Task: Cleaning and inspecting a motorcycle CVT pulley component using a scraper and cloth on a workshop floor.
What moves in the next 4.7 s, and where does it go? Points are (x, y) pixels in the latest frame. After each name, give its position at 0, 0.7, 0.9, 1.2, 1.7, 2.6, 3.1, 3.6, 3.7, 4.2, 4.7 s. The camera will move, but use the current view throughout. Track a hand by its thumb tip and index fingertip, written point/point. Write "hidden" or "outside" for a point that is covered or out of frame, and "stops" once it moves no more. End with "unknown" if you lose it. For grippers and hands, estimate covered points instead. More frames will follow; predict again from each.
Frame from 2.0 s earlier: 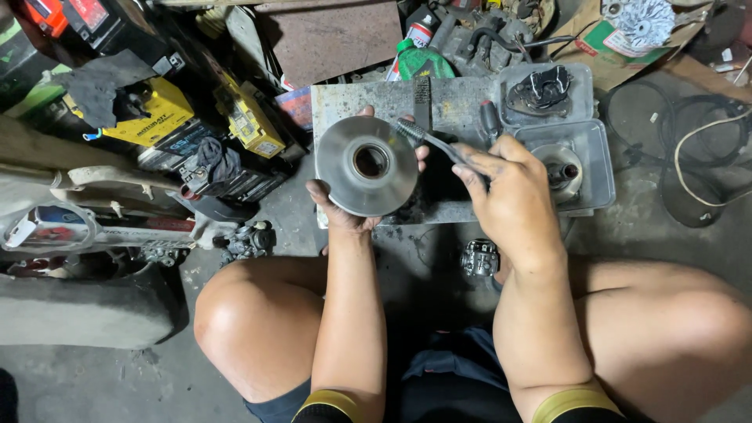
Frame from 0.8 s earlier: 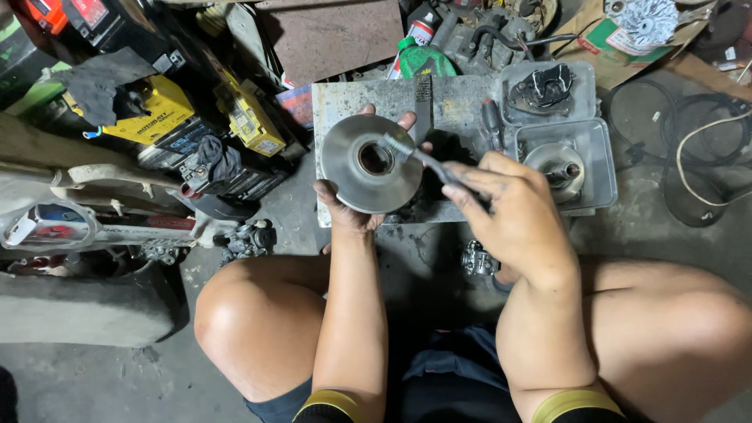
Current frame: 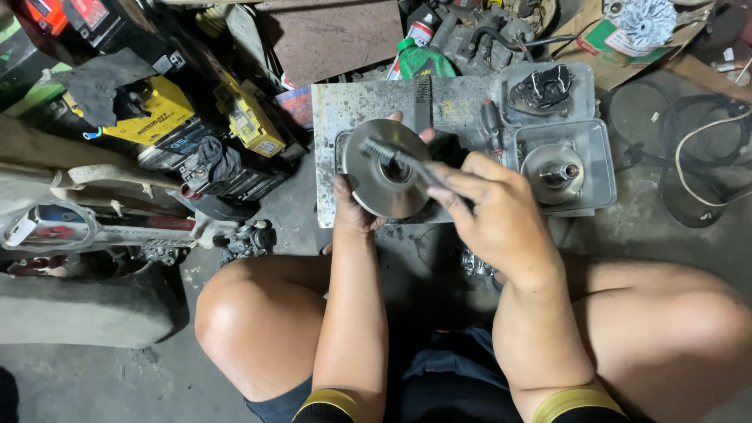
round metal CVT pulley sheave: (389, 169) (352, 153) (353, 150) (354, 151) (360, 152) (429, 142) (451, 134) (453, 146) (458, 149) stops
small cleaning brush with green-tipped handle: (418, 169) (428, 148) (414, 168) (408, 174) (426, 198) stops
dark green cloth: (448, 148) (448, 148) (448, 148) (448, 148) (449, 152) (507, 126) (553, 137) (532, 130) (522, 120) (508, 112) (498, 110)
left hand: (335, 184)/(396, 114) (327, 170)/(364, 131) (320, 171)/(360, 129) (315, 168)/(359, 121) (307, 162)/(356, 108) (390, 128)/(430, 104) (429, 107)/(441, 101) (434, 101)/(448, 116) (448, 111)/(454, 122) (469, 124)/(456, 111) (474, 148)/(456, 110)
right hand: (432, 189)/(426, 174) (438, 162)/(438, 156) (424, 183)/(424, 174) (413, 170)/(414, 175) (452, 175)/(449, 146) (496, 124)/(509, 83) (507, 127)/(504, 108) (483, 128)/(468, 105) (488, 115)/(473, 91) (493, 99)/(476, 79) (488, 100)/(471, 87)

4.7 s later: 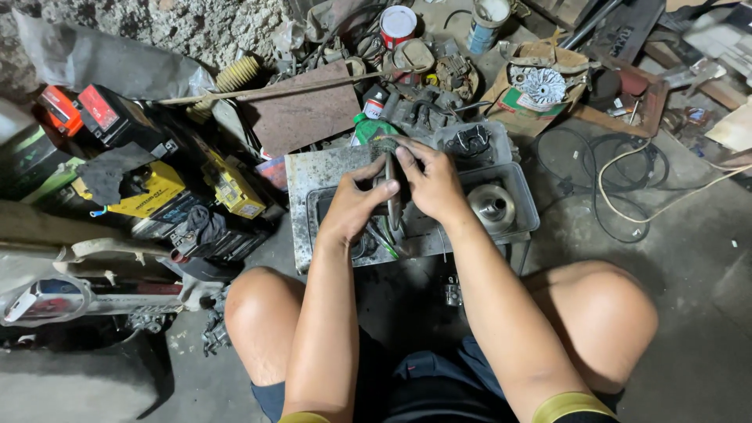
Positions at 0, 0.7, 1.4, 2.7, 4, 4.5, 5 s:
round metal CVT pulley sheave: (392, 192) (391, 191) (381, 194) (376, 183) (379, 205) (377, 196) (356, 180)
dark green cloth: (388, 150) (399, 159) (381, 175) (405, 181) (393, 178) (394, 179) (391, 207)
left hand: (400, 187)/(387, 162) (396, 197)/(373, 146) (377, 189)/(367, 152) (356, 196)/(359, 144) (384, 213)/(372, 174) (365, 202)/(363, 151) (350, 187)/(333, 148)
right hand: (402, 150)/(390, 142) (409, 158)/(406, 153) (382, 183)/(372, 165) (398, 176)/(396, 165) (378, 166)/(378, 155) (397, 169)/(402, 164) (393, 183)/(400, 175)

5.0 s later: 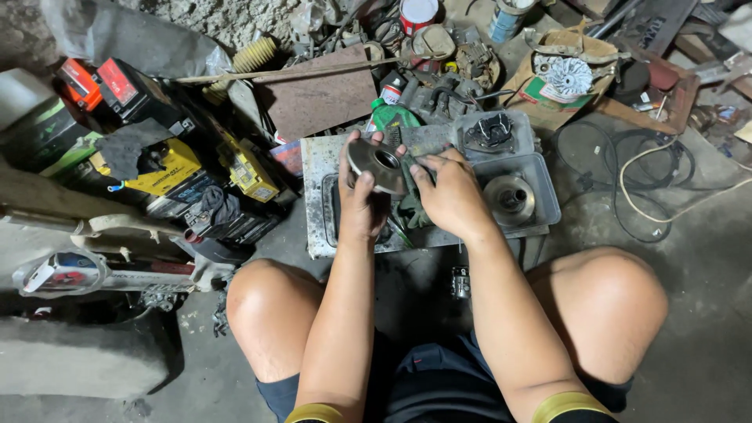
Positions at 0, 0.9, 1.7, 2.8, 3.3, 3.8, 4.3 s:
round metal CVT pulley sheave: (377, 167) (364, 176) (365, 181) (373, 164) (377, 179) (367, 178) (368, 175)
dark green cloth: (414, 194) (413, 194) (409, 214) (409, 208) (419, 206) (426, 187) (409, 197)
left hand: (372, 173)/(354, 134) (332, 186)/(348, 123) (347, 200)/(348, 120) (382, 215)/(352, 112) (356, 207)/(376, 140) (350, 209)/(381, 129) (348, 200)/(368, 130)
right hand: (414, 170)/(420, 164) (410, 170)/(419, 163) (411, 181)/(408, 180) (414, 167)/(421, 166) (412, 166)/(418, 170) (430, 151)/(427, 146) (398, 193)/(403, 178)

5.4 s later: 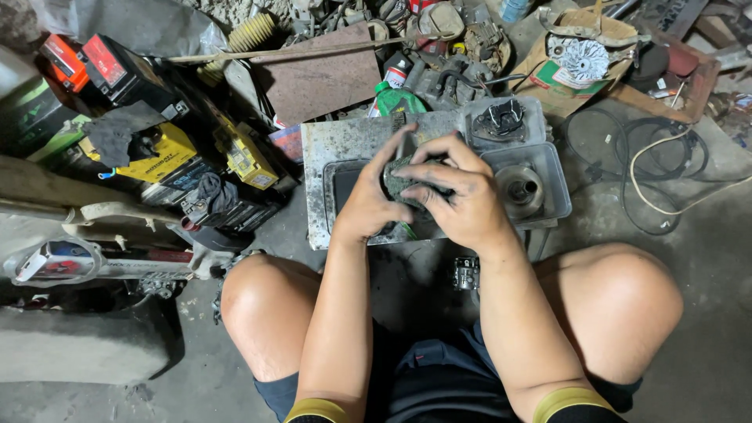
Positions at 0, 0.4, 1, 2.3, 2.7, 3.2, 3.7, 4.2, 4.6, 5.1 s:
round metal CVT pulley sheave: (399, 176) (408, 189) (406, 192) (362, 167) (344, 173) (320, 167) (294, 172) (292, 173) (297, 173) (298, 174)
small cleaning brush with green-tipped handle: (407, 228) (407, 228) (407, 228) (407, 228) (407, 228) (407, 228) (391, 221) (376, 185) (377, 188) (379, 191)
dark green cloth: (405, 184) (429, 173) (451, 201) (382, 159) (434, 137) (419, 172) (412, 168) stops
left hand: (413, 230)/(410, 126) (419, 240)/(415, 153) (344, 179)/(417, 136) (339, 148)/(363, 131) (292, 161)/(367, 127) (261, 164)/(321, 128) (241, 170)/(290, 144) (239, 170)/(288, 146) (245, 167)/(294, 144) (248, 168)/(298, 144)
right hand: (401, 190)/(397, 173) (429, 145)/(428, 135) (446, 180)/(438, 166) (400, 160)/(408, 154) (490, 125)/(503, 112) (420, 187)/(430, 179) (394, 216)/(397, 213) (392, 195)/(389, 191) (390, 195)/(393, 192) (394, 199)/(397, 195)

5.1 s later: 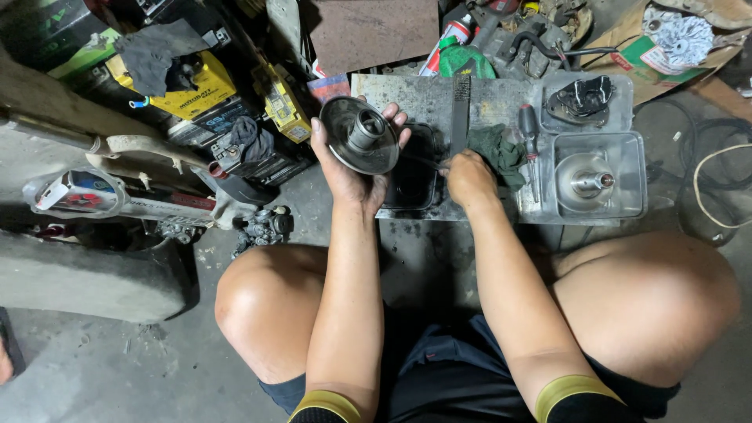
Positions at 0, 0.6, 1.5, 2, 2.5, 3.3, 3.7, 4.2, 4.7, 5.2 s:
round metal CVT pulley sheave: (358, 135) (367, 133) (373, 136) (388, 138) (390, 136) (406, 141) (411, 143) (390, 136) (387, 138) (380, 141)
small cleaning brush with green-tipped handle: (435, 165) (467, 141) (446, 170) (451, 181) (453, 181) (462, 172) (466, 171) (480, 173) (479, 176) (474, 171)
left hand: (307, 122)/(361, 100) (312, 122)/(369, 98) (315, 128)/(372, 104) (322, 130)/(387, 107) (334, 125)/(376, 90) (359, 133)/(376, 92) (369, 141)/(382, 95) (337, 126)/(364, 88) (336, 125)/(363, 90) (325, 119)/(372, 88)
right hand: (448, 174)/(451, 171) (473, 154)/(466, 146) (453, 183)/(446, 180) (453, 190)/(444, 188) (452, 192)/(444, 189) (439, 194)/(431, 185) (445, 191)/(433, 180) (457, 180)/(447, 173) (464, 184)/(459, 181) (463, 175)/(457, 172)

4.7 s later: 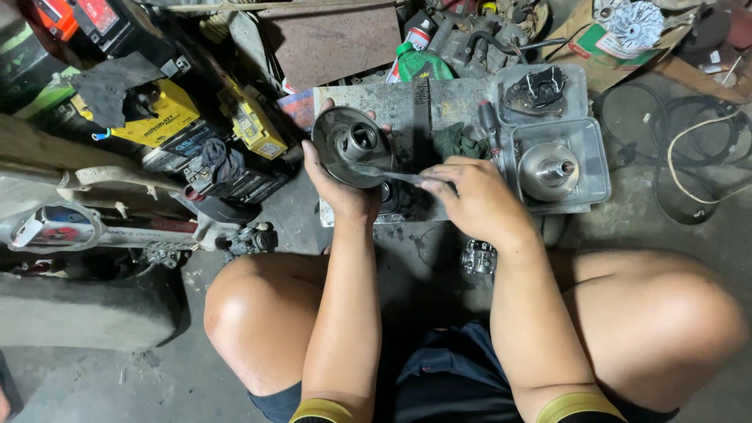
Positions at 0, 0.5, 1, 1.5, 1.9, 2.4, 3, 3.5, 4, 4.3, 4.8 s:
round metal CVT pulley sheave: (351, 147) (344, 151) (345, 152) (360, 165) (352, 161) (347, 163) (324, 151) (329, 149) (328, 149) (326, 149) (344, 152)
small cleaning brush with green-tipped handle: (409, 177) (416, 172) (406, 185) (426, 157) (421, 162) (415, 162) (421, 151) (409, 171) (409, 165) (414, 150) (413, 166)
left hand: (298, 140)/(323, 103) (285, 135)/(331, 100) (290, 130)/(338, 103) (318, 133)/(370, 116) (306, 133)/(359, 116) (306, 131)/(356, 118) (276, 137)/(327, 121) (272, 134)/(334, 124) (269, 141)/(325, 124) (270, 141)/(313, 121) (285, 133)/(339, 118)
right hand: (427, 184)/(423, 182) (429, 175)/(424, 173) (422, 190)/(418, 189) (439, 162)/(437, 158) (439, 171)/(435, 170) (430, 167)/(426, 164) (436, 158)/(434, 151) (421, 175)/(417, 164) (416, 172)/(414, 162) (434, 160)/(429, 150) (432, 168)/(428, 161)

